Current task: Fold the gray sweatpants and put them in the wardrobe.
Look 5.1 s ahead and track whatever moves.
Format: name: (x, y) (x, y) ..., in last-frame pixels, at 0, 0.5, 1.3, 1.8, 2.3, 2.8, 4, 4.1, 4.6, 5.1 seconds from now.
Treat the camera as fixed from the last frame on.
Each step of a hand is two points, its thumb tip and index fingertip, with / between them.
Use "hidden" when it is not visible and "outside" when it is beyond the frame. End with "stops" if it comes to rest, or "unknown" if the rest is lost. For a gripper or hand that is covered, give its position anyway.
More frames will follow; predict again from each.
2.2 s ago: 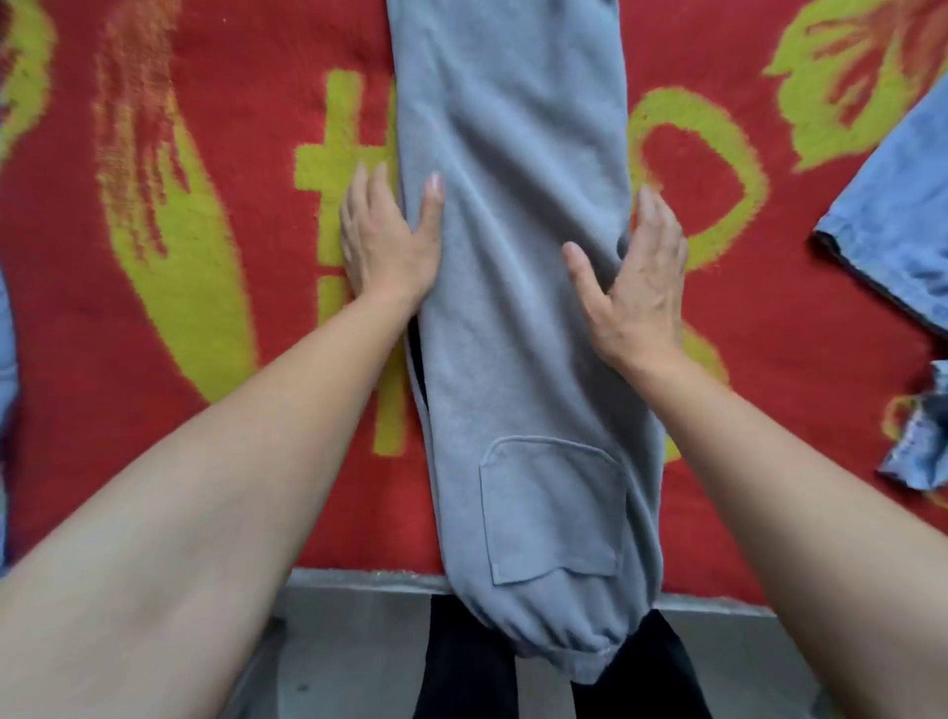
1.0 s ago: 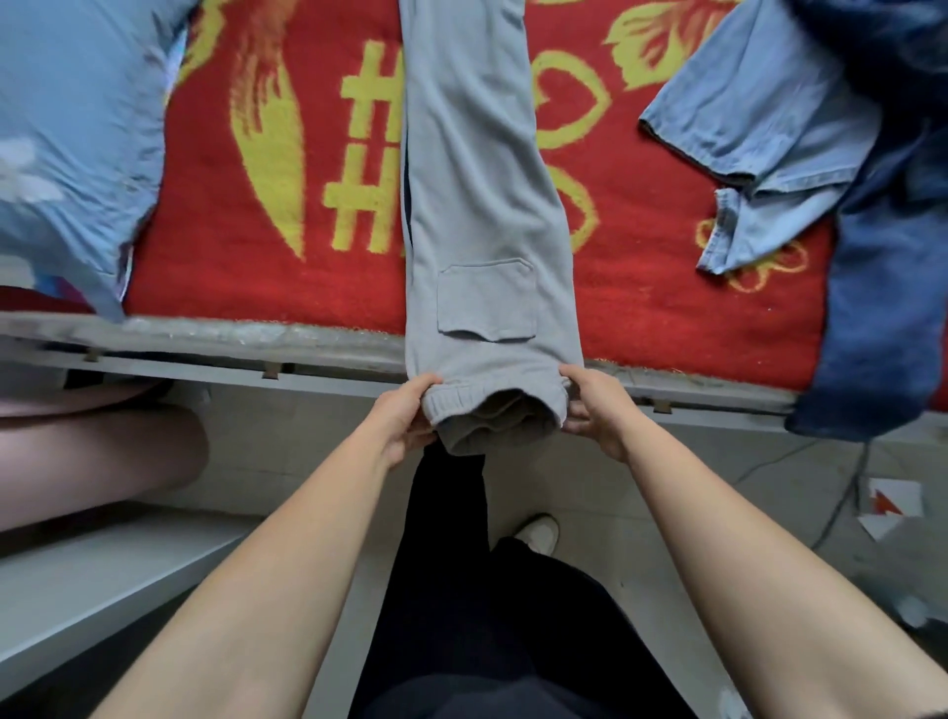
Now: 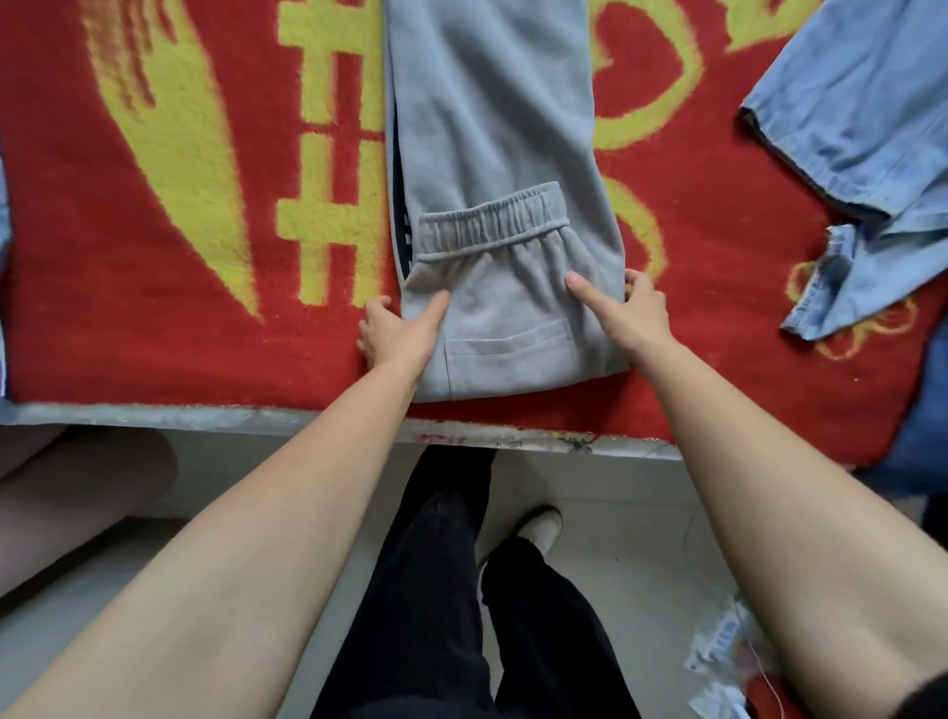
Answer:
gray sweatpants: (504, 215) (508, 231) (532, 256) (512, 169) (510, 153) (507, 162) (521, 240) (521, 240) (520, 240) (520, 261)
left hand: (445, 292)/(394, 302) (453, 316)/(442, 327) (420, 317)/(447, 323) (447, 182)/(418, 207) (418, 12)/(397, 31) outside (441, 311)/(449, 293) (458, 275)/(457, 272) (460, 235)/(448, 145) (435, 216)/(453, 190)
right hand: (567, 277)/(615, 279) (590, 316)/(598, 350) (681, 278)/(640, 304) (563, 156)/(579, 179) (570, 94)/(593, 67) outside (618, 296)/(608, 275) (609, 275)/(597, 274) (572, 212)/(544, 108) (579, 219)/(559, 194)

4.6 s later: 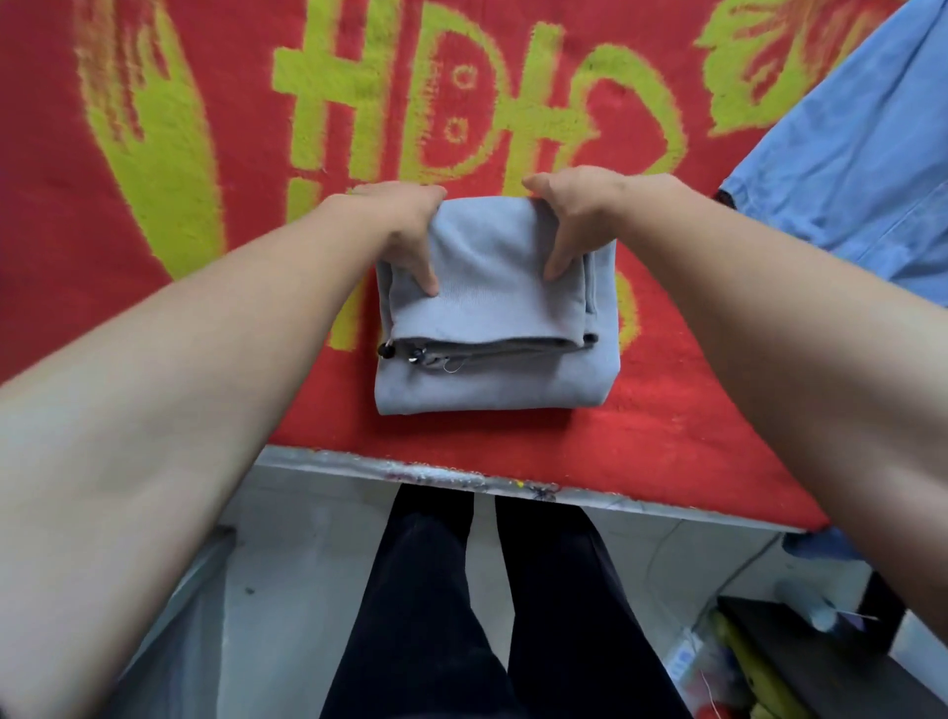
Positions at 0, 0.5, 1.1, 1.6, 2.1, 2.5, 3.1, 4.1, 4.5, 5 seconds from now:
gray sweatpants: (496, 304) (497, 325) (110, 119) hidden hidden hidden hidden hidden hidden hidden
left hand: (436, 298)/(433, 204) (414, 276)/(434, 251) unknown
right hand: (546, 286)/(529, 177) (554, 290)/(537, 262) unknown

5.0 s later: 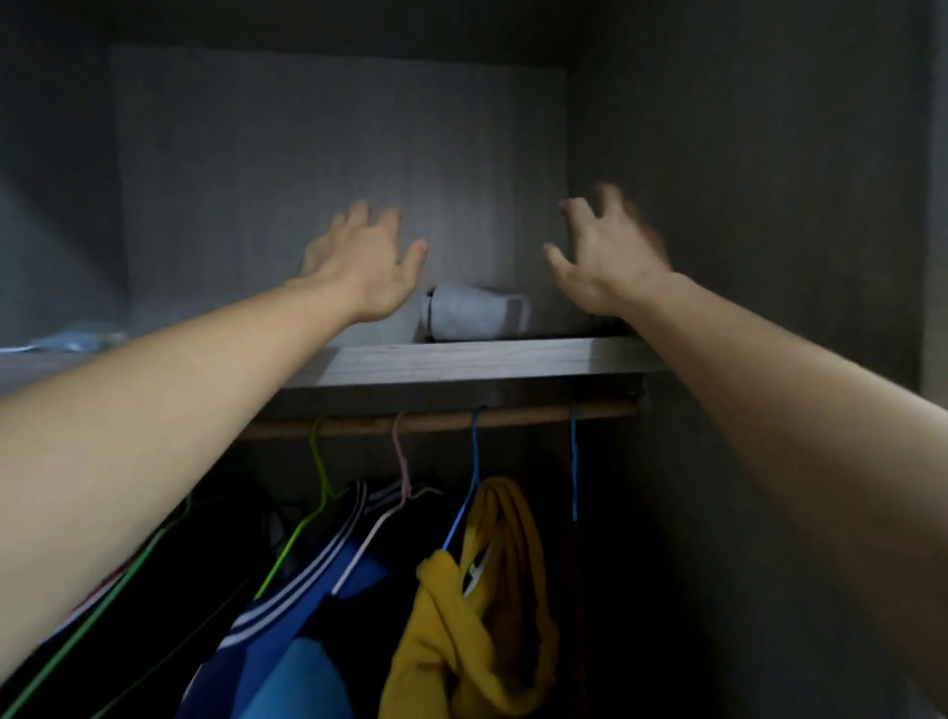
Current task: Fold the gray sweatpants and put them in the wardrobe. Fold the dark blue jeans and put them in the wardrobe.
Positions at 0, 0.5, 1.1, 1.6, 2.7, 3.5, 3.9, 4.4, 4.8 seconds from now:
left hand: (421, 242)/(393, 213) (331, 288)/(297, 224) outside/(588, 616) unknown
right hand: (547, 245)/(567, 208) (583, 255)/(610, 207) outside unknown

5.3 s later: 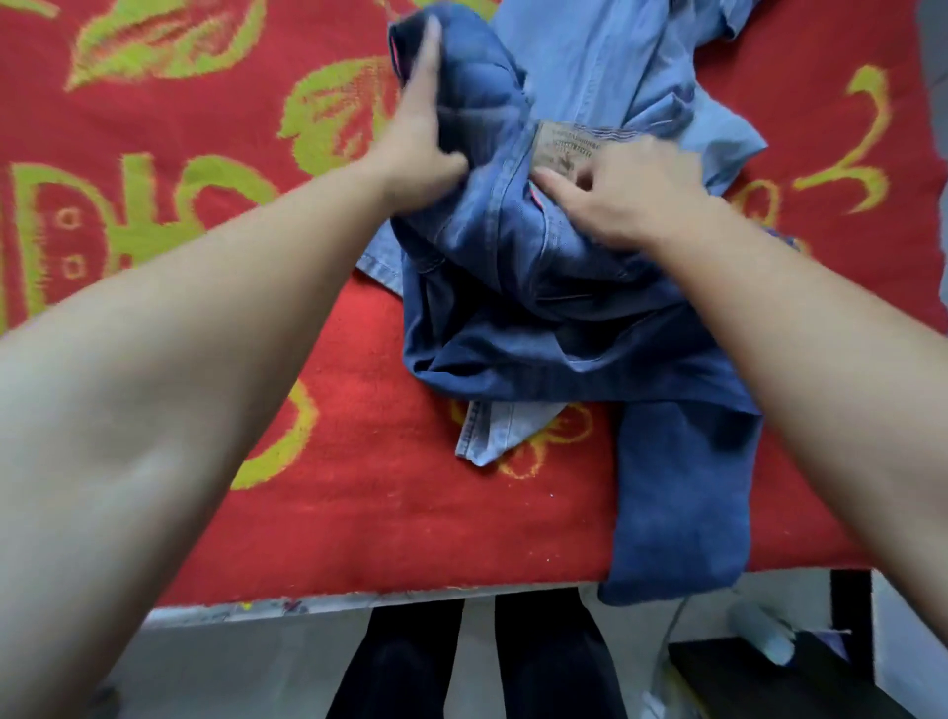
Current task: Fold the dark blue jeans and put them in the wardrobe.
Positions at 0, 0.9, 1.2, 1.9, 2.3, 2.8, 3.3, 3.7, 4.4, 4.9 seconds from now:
left hand: (456, 163)/(424, 40) (280, 311)/(299, 282) (34, 321)/(83, 296) unknown
right hand: (528, 177)/(580, 195) (712, 323)/(628, 207) outside unknown

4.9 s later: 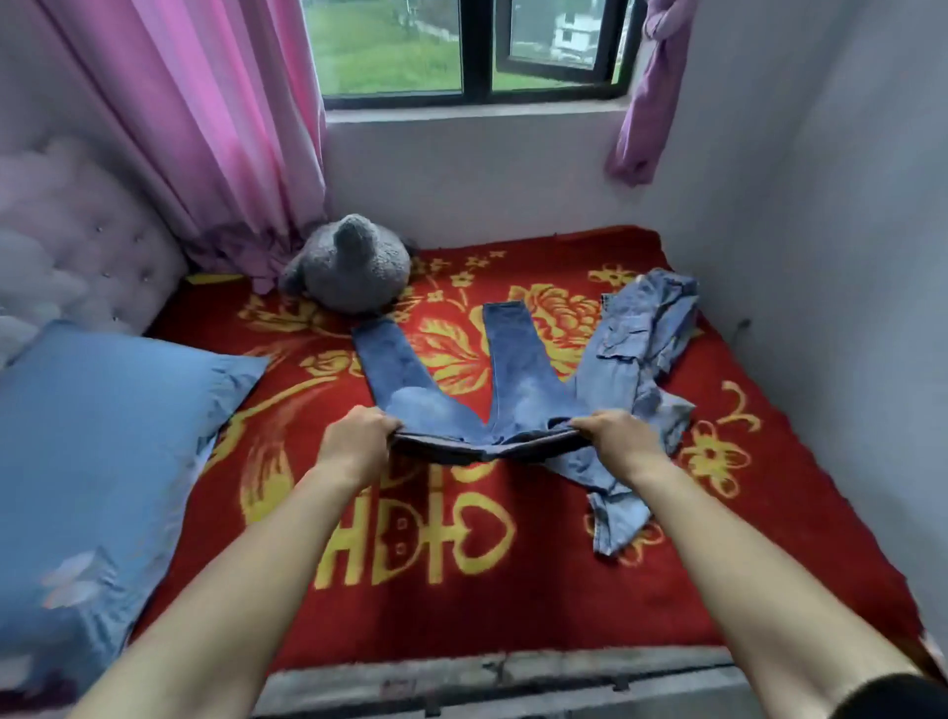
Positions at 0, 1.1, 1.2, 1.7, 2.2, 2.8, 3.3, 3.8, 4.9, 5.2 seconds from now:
dark blue jeans: (474, 403) (481, 560) (480, 557) (484, 568) (484, 574) (485, 542) (429, 536) (418, 551) (421, 517) (422, 510)
left hand: (394, 433)/(404, 425) outside/(427, 701) (455, 705)/(439, 684) (488, 702)/(495, 687) (567, 628)/(553, 639) (560, 619)/(547, 619) (390, 658)/(390, 643) (373, 656)/(371, 661) (389, 504)/(382, 510) (387, 489)/(379, 513)
right hand: (590, 435)/(562, 423) (582, 703)/(571, 667) (584, 663)/(578, 638) (573, 622)/(581, 599) (578, 551)/(587, 548) (548, 527)/(537, 516) (392, 544)/(394, 546) (368, 565)/(379, 543) (444, 464)/(449, 455) (456, 473)/(469, 454)

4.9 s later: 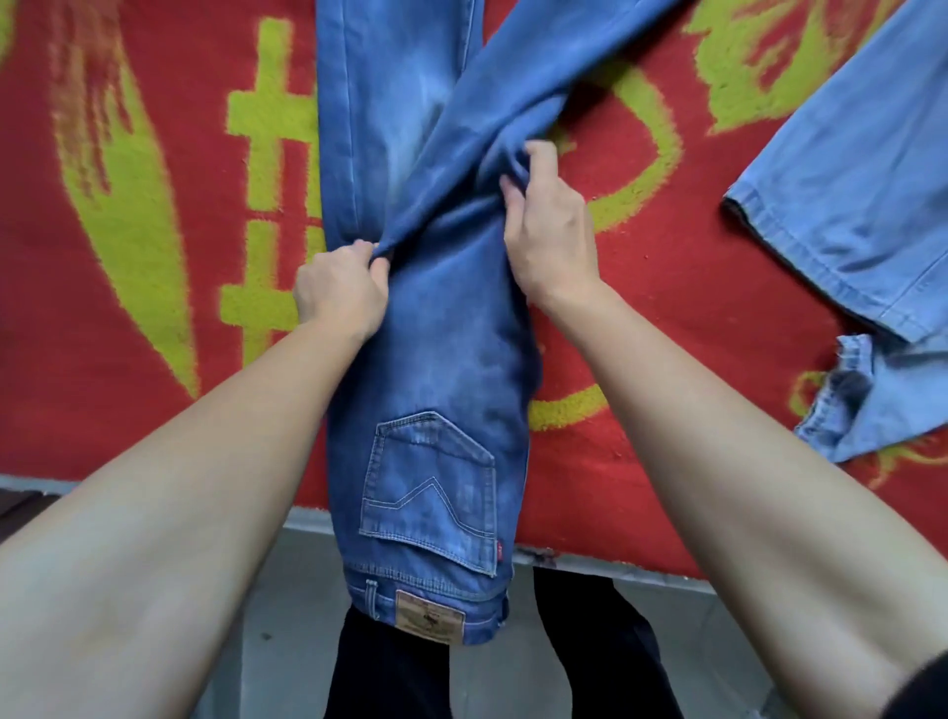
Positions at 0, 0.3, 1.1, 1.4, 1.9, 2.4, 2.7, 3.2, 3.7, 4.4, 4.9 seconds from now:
dark blue jeans: (441, 297) (447, 279) (432, 198) (437, 192) (436, 109) (434, 122) (436, 161) (429, 232) (424, 292) (403, 584) (398, 695)
left hand: (377, 252)/(365, 256) (365, 221)/(354, 267) (354, 86)/(352, 101) (336, 88)/(328, 99) outside outside outside (342, 97)/(339, 149) (382, 422)/(355, 438) outside/(376, 688) outside
right hand: (514, 185)/(530, 155) (538, 204)/(580, 155) outside outside outside outside outside (457, 111)/(493, 162) (496, 413)/(509, 470) outside outside

